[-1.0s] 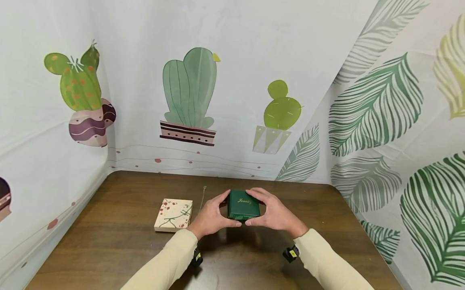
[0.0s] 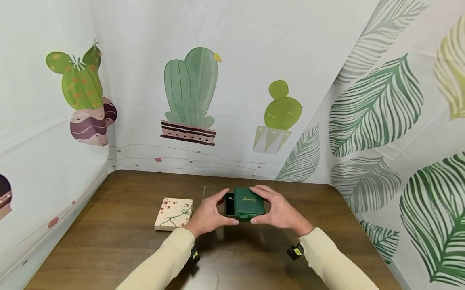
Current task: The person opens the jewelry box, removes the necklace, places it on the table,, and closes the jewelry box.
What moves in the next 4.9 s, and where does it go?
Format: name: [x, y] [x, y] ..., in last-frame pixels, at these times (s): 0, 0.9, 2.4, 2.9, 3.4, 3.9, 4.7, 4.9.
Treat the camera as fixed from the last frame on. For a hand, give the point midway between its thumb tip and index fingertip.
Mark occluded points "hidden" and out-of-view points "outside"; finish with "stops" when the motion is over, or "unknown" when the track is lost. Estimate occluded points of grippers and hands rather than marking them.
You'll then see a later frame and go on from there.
green jewelry box lid: [249, 202] [253, 202] [263, 199] [267, 200] stops
right hand: [252, 205] [255, 206] [265, 202] [270, 202] stops

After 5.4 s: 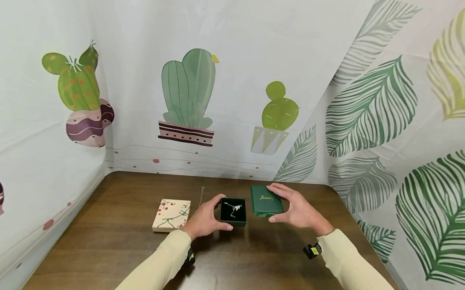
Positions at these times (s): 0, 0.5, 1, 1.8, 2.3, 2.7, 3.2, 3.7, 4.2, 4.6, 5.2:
green jewelry box base: [233, 212] [233, 214] [232, 216] [229, 220] stops
black foam insert: [233, 210] [233, 212] [232, 214] [229, 219] stops
silver necklace: [235, 209] [235, 211] [234, 213] [231, 217] stops
left hand: [230, 212] [231, 215] [230, 217] [227, 221] [226, 222] [225, 223] stops

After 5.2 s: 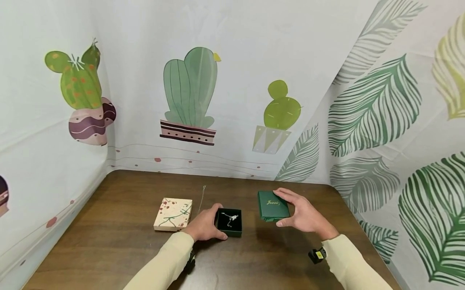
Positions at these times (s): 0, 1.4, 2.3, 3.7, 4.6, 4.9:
green jewelry box lid: [273, 205] [281, 205] [284, 208] [282, 214] [281, 219] [281, 219]
right hand: [277, 208] [285, 207] [287, 210] [285, 217] [284, 222] [283, 223]

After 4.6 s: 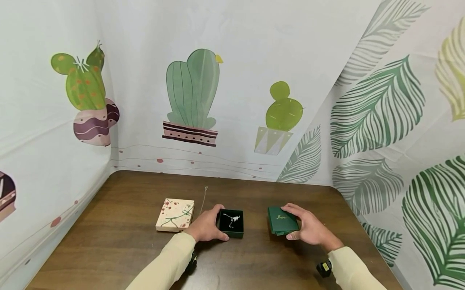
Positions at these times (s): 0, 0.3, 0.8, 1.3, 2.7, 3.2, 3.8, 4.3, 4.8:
right hand: [285, 223] [285, 224] [285, 227] [286, 228] [285, 223] [277, 220] [266, 219] [254, 218] [242, 221]

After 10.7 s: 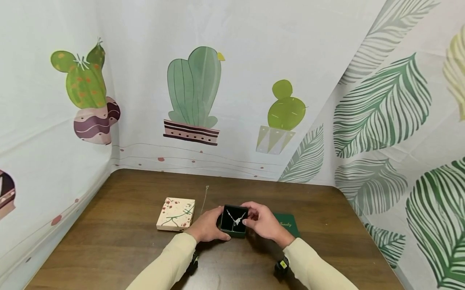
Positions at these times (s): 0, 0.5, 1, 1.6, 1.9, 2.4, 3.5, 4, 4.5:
black foam insert: [234, 218] [237, 213] stops
silver necklace: [236, 220] [239, 214] [240, 211] [240, 210] [240, 209] [240, 208] [240, 203] stops
left hand: [231, 225] [232, 225] [230, 223] [232, 201] [232, 202] [235, 204] stops
right hand: [242, 216] [245, 209] [247, 205] [248, 204] [246, 203] [243, 212] [244, 203] [244, 204] [245, 200]

